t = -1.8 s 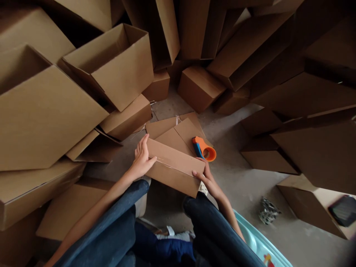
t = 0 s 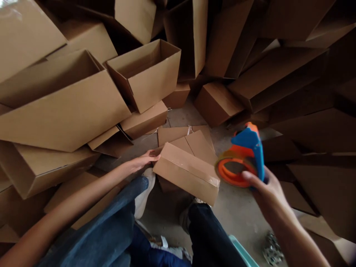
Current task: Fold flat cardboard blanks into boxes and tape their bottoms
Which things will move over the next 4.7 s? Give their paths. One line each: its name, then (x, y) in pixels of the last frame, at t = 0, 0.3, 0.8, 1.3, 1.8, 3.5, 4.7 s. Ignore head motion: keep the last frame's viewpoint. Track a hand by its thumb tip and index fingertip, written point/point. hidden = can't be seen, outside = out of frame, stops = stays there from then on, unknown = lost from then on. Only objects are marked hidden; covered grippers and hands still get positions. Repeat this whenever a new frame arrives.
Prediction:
orange and blue tape dispenser: (243, 157) (227, 187) (209, 218) (207, 218) (205, 209) (226, 233) (230, 191)
left hand: (161, 157)/(159, 151) (155, 154)/(155, 156) (181, 194)/(174, 212) (187, 214)/(171, 213) (177, 178)/(170, 207) unknown
right hand: (242, 172)/(241, 165) (222, 199)/(229, 185) (214, 217)/(218, 211) (214, 222)/(218, 211) (212, 218)/(216, 206) (239, 238)/(242, 222) (231, 203)/(240, 185)

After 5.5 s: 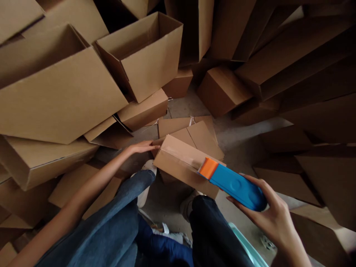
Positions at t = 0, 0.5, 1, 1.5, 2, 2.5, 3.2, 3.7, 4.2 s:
orange and blue tape dispenser: (232, 183) (233, 186) (231, 183) (234, 187) (302, 227) (281, 210) (239, 193) (227, 161) hidden
left hand: (160, 147)/(153, 150) (163, 136)/(160, 130) (175, 130)/(167, 119) (174, 130)/(166, 121) (174, 131)/(167, 125) (173, 132)/(168, 127) (174, 133)/(172, 134) (171, 134)/(171, 136) (170, 133)/(167, 134)
right hand: (231, 195)/(240, 177) (233, 198)/(241, 178) (232, 195)/(239, 176) (243, 203)/(249, 188) (312, 249)/(316, 208) (289, 223)/(284, 196) (243, 201)/(240, 181) (226, 166)/(231, 157) unknown

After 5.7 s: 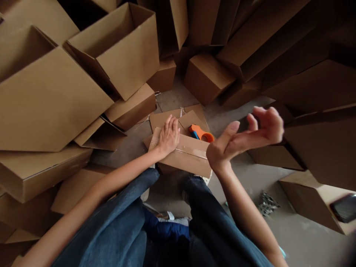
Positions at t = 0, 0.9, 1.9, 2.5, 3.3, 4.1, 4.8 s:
left hand: (179, 128)/(180, 119) (182, 147)/(180, 132) (180, 148)/(181, 134) (181, 151)/(181, 134) (178, 151)/(181, 135) (172, 145)/(181, 134) (173, 145)/(181, 134)
right hand: (215, 128)/(229, 107) (206, 126)/(209, 118) (185, 149)/(189, 138) (185, 149)/(189, 138) (186, 150)/(189, 138) (187, 151)/(189, 138) (187, 148)/(189, 138)

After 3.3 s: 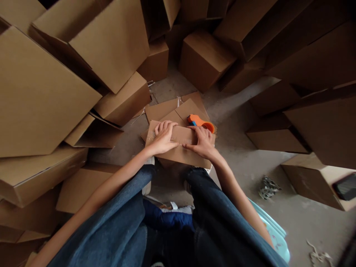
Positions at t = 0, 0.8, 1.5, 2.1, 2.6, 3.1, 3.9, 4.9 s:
left hand: (176, 143)/(178, 126) (169, 138)/(178, 126) (170, 137)/(178, 126) (167, 136)/(178, 126) (167, 136)/(178, 125) (166, 137)/(179, 126) (167, 138)/(179, 126) (157, 128)/(149, 107)

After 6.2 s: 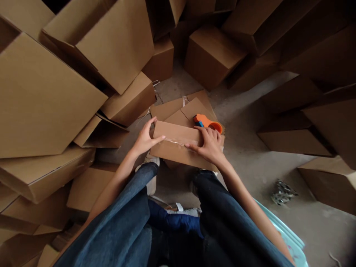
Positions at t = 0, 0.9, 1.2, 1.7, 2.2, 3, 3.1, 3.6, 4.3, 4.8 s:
left hand: (165, 136)/(159, 117) (167, 141)/(161, 117) (166, 141)/(161, 118) (162, 137)/(162, 121) (178, 139)/(160, 116) (172, 139)/(160, 117) (172, 140)/(160, 118) (174, 140)/(160, 118) (169, 140)/(160, 119) (169, 138)/(160, 118)

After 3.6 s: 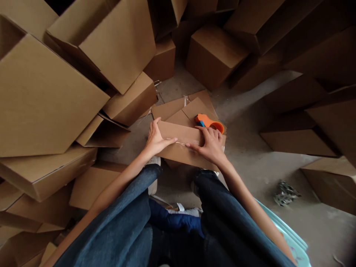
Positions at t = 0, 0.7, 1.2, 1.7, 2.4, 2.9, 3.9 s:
left hand: (175, 139)/(162, 118) (171, 139)/(162, 118) (171, 138)/(162, 118) (169, 139)/(162, 118) (173, 140)/(162, 118) (172, 138)/(162, 118) (167, 138)/(152, 113)

